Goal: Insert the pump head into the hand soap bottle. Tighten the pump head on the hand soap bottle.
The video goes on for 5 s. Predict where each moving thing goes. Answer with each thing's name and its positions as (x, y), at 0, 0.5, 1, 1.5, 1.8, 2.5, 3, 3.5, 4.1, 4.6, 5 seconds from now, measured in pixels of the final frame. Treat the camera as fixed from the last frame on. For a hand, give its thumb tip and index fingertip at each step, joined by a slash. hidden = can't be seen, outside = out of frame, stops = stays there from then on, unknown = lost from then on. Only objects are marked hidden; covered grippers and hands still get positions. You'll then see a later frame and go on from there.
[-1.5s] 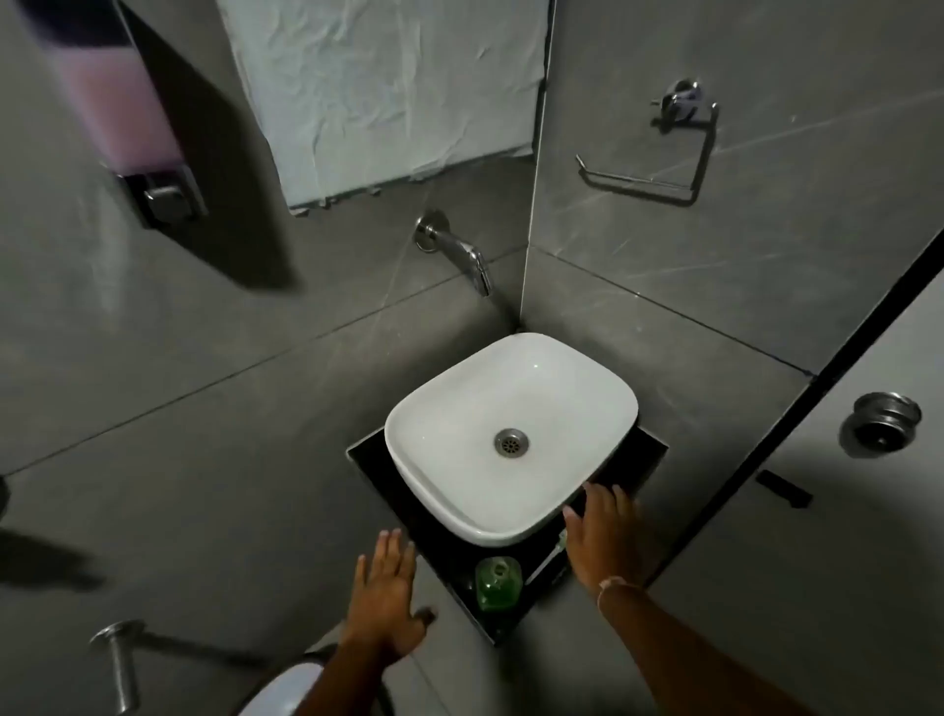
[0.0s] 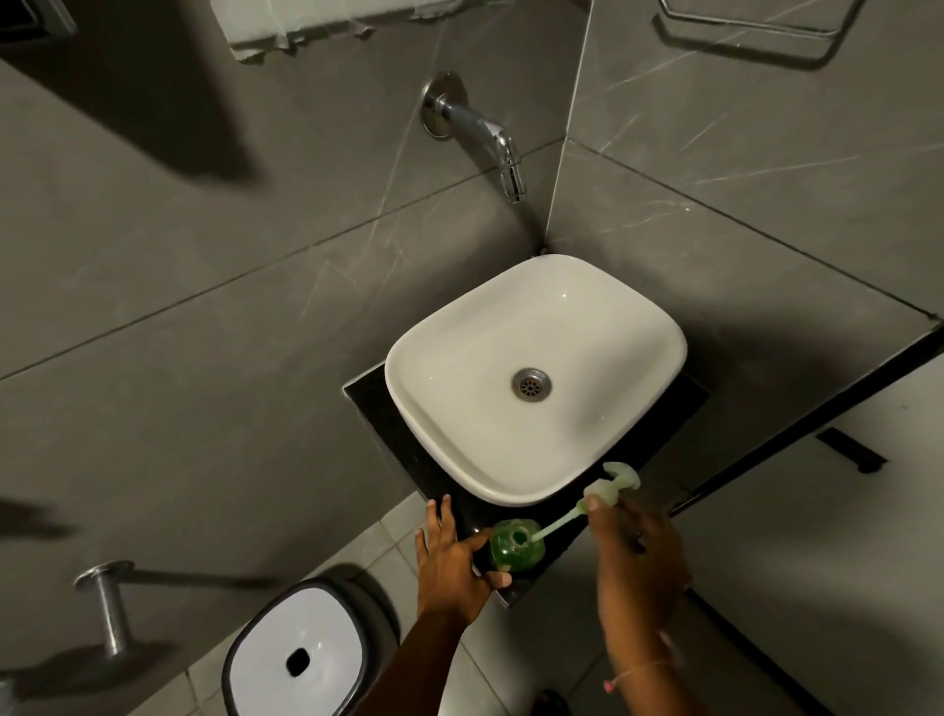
white soap pump head with tube: (606, 489) (570, 497) (522, 536) (521, 529) (520, 528) (525, 538) (519, 538) (521, 529) (525, 532) (525, 538) (520, 537)
left hand: (510, 576)/(497, 527) (511, 577)/(495, 527) (504, 573)/(493, 540) stops
right hand: (594, 497)/(599, 502) (552, 510)/(572, 500) (506, 555)/(524, 525) (490, 543)/(532, 547) (496, 548)/(524, 537) (495, 552)/(515, 518) (499, 552)/(517, 532) (491, 551)/(525, 542) (493, 549)/(513, 516) (505, 550)/(515, 521) (500, 551)/(526, 544)

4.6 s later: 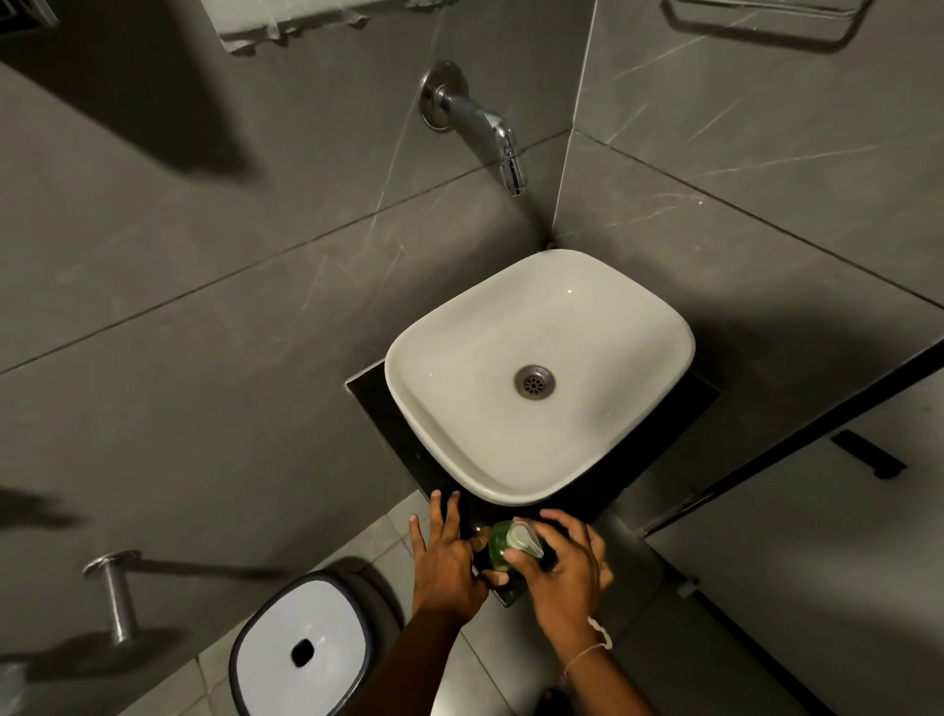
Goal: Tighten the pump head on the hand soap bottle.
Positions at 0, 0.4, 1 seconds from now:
right hand: (502, 551)/(513, 521) (497, 551)/(523, 544) (492, 569)/(519, 516)

